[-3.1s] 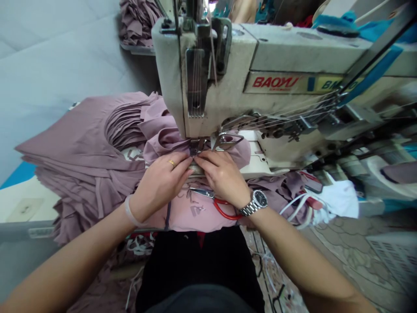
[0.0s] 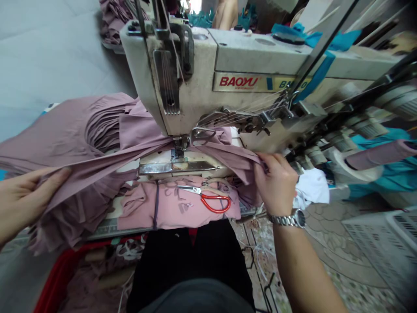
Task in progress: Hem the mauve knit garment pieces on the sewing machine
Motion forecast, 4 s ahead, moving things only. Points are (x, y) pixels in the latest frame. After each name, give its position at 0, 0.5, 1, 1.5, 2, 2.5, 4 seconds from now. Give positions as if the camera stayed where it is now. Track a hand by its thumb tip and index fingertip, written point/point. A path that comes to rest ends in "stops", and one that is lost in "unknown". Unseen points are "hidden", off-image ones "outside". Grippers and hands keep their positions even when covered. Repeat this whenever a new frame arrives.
mauve knit garment piece: (155, 144) (148, 146) (146, 140) (145, 130) (145, 138) (146, 137) (150, 139)
right hand: (256, 161)/(253, 154) (195, 173)/(190, 170) (199, 176)/(191, 168) (191, 177)/(186, 167) (186, 175)/(179, 163) (185, 178)/(179, 164) (188, 164)/(180, 158)

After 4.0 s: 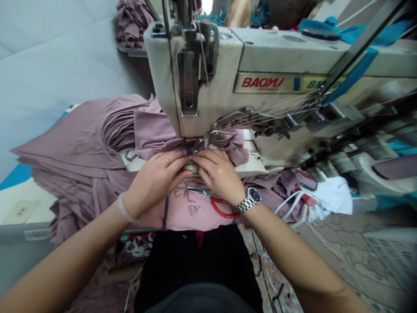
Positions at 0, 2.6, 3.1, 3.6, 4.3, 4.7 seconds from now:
mauve knit garment piece: hidden (141, 89) (157, 123) (157, 135) stops
left hand: (189, 174)/(189, 161) (98, 66)/(100, 80) (143, 113)/(141, 128) (122, 154)/(120, 145) (178, 181)/(191, 164) (180, 180)/(190, 164)

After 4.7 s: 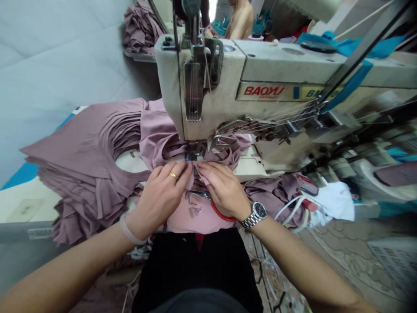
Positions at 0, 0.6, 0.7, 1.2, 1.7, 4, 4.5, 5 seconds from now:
mauve knit garment piece: hidden hidden hidden hidden hidden (156, 103) (160, 140) (160, 140)
left hand: (182, 181)/(193, 166) (184, 181)/(192, 165) (183, 180)/(193, 165) (184, 178)/(193, 166) (189, 177)/(192, 167) (142, 91)/(145, 96) unknown
right hand: (205, 180)/(198, 171) (201, 180)/(193, 169) (201, 180)/(193, 166) (196, 177)/(191, 163) (197, 172)/(190, 165) unknown

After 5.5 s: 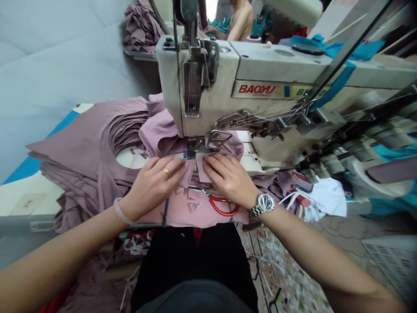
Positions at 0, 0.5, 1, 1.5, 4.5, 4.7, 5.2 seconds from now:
mauve knit garment piece: hidden hidden hidden hidden (140, 101) (155, 112) (158, 134)
left hand: (175, 176)/(187, 167) (182, 178)/(191, 163) (182, 177)/(191, 162) (182, 174)/(191, 159) (140, 92)/(137, 97) (163, 86)/(158, 87) unknown
right hand: (212, 174)/(203, 165) (199, 174)/(194, 162) (196, 177)/(191, 163) (195, 175)/(192, 161) unknown

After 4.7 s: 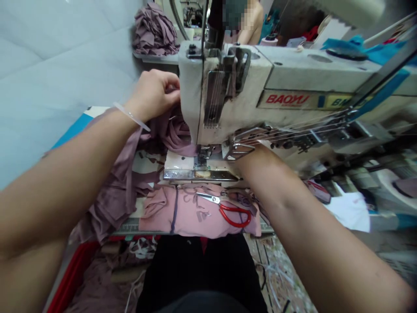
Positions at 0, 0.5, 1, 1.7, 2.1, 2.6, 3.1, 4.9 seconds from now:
mauve knit garment piece: (166, 117) (171, 142) (179, 151) (178, 145) (177, 146) (175, 146) (177, 144) (180, 144)
right hand: (232, 152)/(225, 144) (259, 160)/(260, 158) (293, 177)/(284, 182) (230, 182)/(219, 171) (216, 188)/(210, 176) (208, 187)/(202, 172) (209, 186)/(203, 171) (206, 170)/(201, 166)

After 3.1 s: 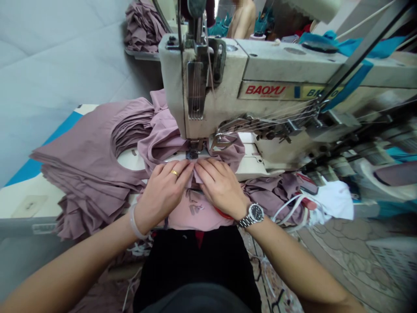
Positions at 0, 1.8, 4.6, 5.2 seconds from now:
mauve knit garment piece: (166, 138) (169, 138) (164, 112) (164, 112)
left hand: (184, 180)/(195, 165) (191, 172)/(193, 160) unknown
right hand: (200, 180)/(195, 166) (197, 164)/(192, 161) (221, 147)/(219, 148) (239, 150)/(235, 150)

